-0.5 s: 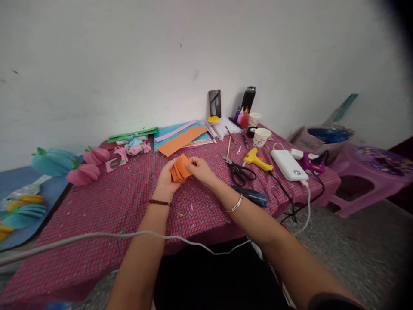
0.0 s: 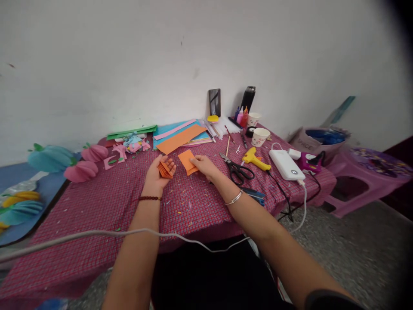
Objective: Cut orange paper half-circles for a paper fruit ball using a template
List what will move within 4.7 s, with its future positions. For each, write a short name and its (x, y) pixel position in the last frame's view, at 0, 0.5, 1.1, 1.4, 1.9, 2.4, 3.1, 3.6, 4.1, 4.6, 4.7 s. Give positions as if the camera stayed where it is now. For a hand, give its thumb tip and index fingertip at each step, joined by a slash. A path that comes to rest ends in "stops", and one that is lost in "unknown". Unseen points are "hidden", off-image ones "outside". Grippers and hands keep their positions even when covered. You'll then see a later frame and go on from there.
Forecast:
stack of orange paper squares: (165, 170) (165, 170) (172, 172) (172, 172) (167, 170) (170, 170) (175, 173) (176, 172) (175, 165) stops
orange paper square: (188, 161) (190, 169) (190, 169) (190, 169) (190, 169) hidden hidden hidden hidden hidden hidden
left hand: (162, 156)/(166, 157) (161, 155)/(167, 157) (172, 157)/(175, 160) (172, 157)/(176, 159) (162, 156)/(168, 158) (168, 156)/(174, 159) (179, 156)/(180, 159) (176, 155)/(180, 158) (181, 160)/(177, 157) (184, 160)/(181, 153) (185, 160)/(180, 151)
right hand: (189, 160)/(190, 165) (196, 152)/(196, 157) (176, 175)/(178, 171) (177, 174)/(178, 172) (198, 153)/(199, 159) (176, 172)/(175, 167) (175, 173)/(175, 170) (180, 171)/(182, 174) (187, 162)/(189, 164) (184, 163)/(188, 165) (184, 164)/(188, 166)

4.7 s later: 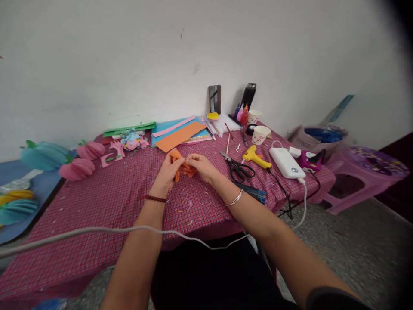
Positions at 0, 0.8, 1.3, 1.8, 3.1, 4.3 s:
stack of orange paper squares: (176, 164) (166, 168) (167, 168) (171, 170) (172, 168) (175, 171)
left hand: (185, 158)/(180, 149) (167, 151)/(169, 150) (168, 151)/(172, 153) (170, 152)/(177, 151) (165, 152)/(179, 152) (173, 154)/(180, 155)
right hand: (184, 161)/(188, 164) (194, 155)/(197, 157) (193, 154)/(193, 153) (195, 154)/(194, 149) (173, 176)/(169, 161) (182, 165)/(176, 165)

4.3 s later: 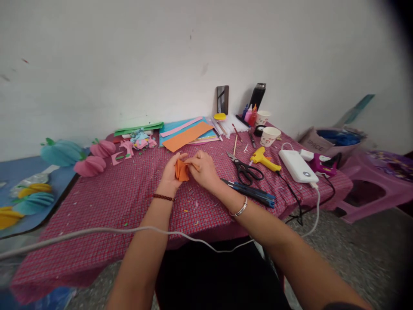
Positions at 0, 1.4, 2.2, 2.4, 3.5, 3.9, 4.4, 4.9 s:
left hand: (180, 154)/(186, 156) (176, 152)/(181, 155) (184, 153)/(185, 157) (185, 153)/(186, 157) (176, 151)/(183, 155) (176, 151)/(183, 155) (171, 151)/(179, 154) (165, 149)/(179, 151)
right hand: (188, 165)/(182, 165) (181, 171)/(180, 168) (185, 170)/(182, 161) (182, 169)/(184, 162) (180, 178)/(179, 169) (182, 175)/(180, 170) (195, 157)/(195, 156) (185, 166)/(185, 161)

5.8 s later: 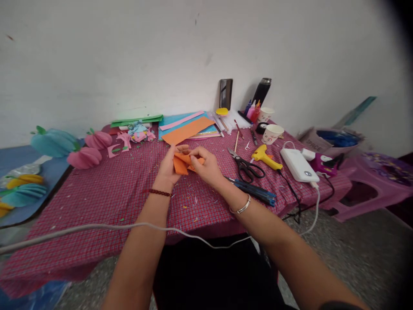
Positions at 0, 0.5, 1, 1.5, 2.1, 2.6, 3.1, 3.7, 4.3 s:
stack of orange paper squares: (181, 164) (175, 163) (175, 162) (178, 163) (165, 161) (178, 163) (179, 162) (186, 159) (196, 162)
left hand: (174, 144)/(186, 147) (168, 144)/(179, 147) (170, 145)/(180, 148) (171, 146)/(181, 149) (154, 146)/(165, 147) (173, 146)/(183, 151) (175, 145)/(183, 150) (178, 144)/(185, 147) (189, 166)/(188, 152)
right hand: (192, 157)/(190, 159) (204, 150)/(201, 146) (179, 170)/(181, 167) (188, 158)/(185, 161) (202, 153)/(201, 148) (180, 172)/(181, 166) (180, 172)/(180, 166) (195, 156)/(194, 159) (209, 153)/(206, 151)

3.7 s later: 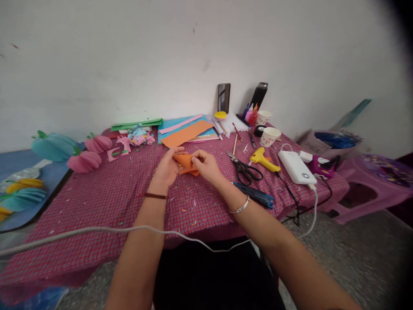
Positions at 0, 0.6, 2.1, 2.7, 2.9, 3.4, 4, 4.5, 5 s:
stack of orange paper squares: (185, 162) (194, 165) (188, 171) (191, 170) (189, 170) (186, 161) (187, 164) (186, 159) (184, 162)
left hand: (177, 147)/(183, 150) (188, 169)/(187, 155) (189, 179)/(183, 159) (190, 178)/(184, 162) (185, 173)/(180, 157) (184, 165)/(184, 160) (186, 165)/(181, 150) (185, 165)/(183, 159) (182, 170)/(179, 158)
right hand: (193, 159)/(192, 162) (208, 156)/(204, 154) (188, 169)/(188, 166) (185, 168)/(182, 167) (185, 170)/(183, 167) (185, 159)/(185, 153) (192, 158)/(192, 150) (198, 146)/(193, 149) (189, 161)/(187, 154)

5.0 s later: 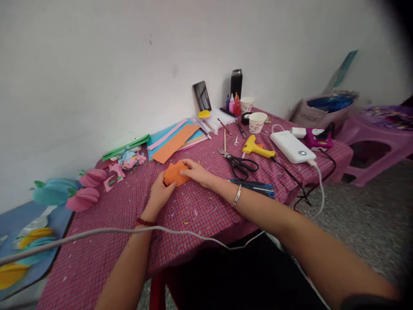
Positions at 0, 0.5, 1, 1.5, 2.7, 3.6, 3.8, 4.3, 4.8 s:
stack of orange paper squares: (176, 174) (175, 174) (174, 176) (177, 176) (179, 173) (180, 172) (180, 174) (179, 171) (178, 189)
left hand: (176, 182)/(172, 171) (178, 180)/(171, 165) (167, 171)/(166, 171) (168, 179)/(166, 179) (176, 181)/(163, 161) (177, 179)/(177, 174) (181, 181)/(169, 164) (181, 178)/(172, 163) (169, 182)/(186, 179)
right hand: (181, 172)/(177, 165) (182, 176)/(177, 173) (180, 179)/(179, 180) (184, 172)/(180, 172) (187, 174)/(179, 163) (190, 172)/(182, 164) (192, 174)/(182, 164) (186, 170)/(181, 161) (178, 181)/(176, 180)

